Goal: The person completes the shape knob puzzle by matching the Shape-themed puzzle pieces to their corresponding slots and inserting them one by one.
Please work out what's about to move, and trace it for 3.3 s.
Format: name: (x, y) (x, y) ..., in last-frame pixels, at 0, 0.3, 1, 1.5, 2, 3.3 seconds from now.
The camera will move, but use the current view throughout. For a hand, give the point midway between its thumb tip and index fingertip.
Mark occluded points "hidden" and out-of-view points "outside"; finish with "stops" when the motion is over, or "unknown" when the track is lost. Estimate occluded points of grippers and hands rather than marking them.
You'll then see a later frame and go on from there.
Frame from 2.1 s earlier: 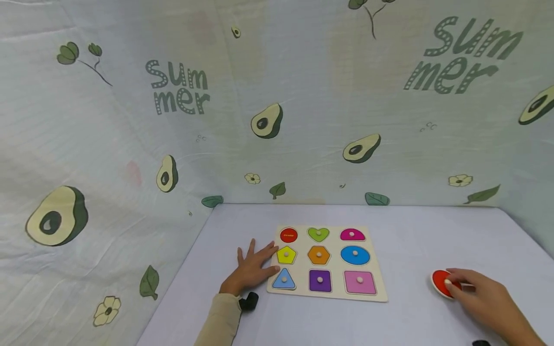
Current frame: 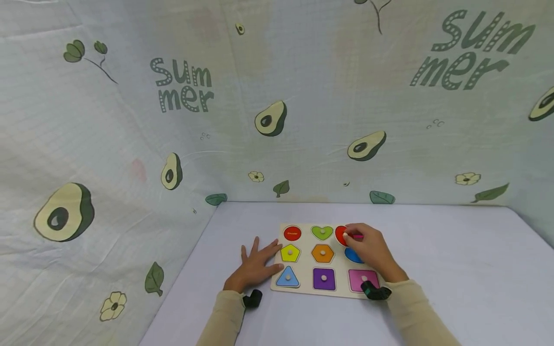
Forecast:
red circle puzzle piece with knob: (344, 235) (334, 233) (298, 232) (291, 231) stops
right hand: (348, 237) (339, 235) (301, 233) (292, 233) (293, 234) (363, 240)

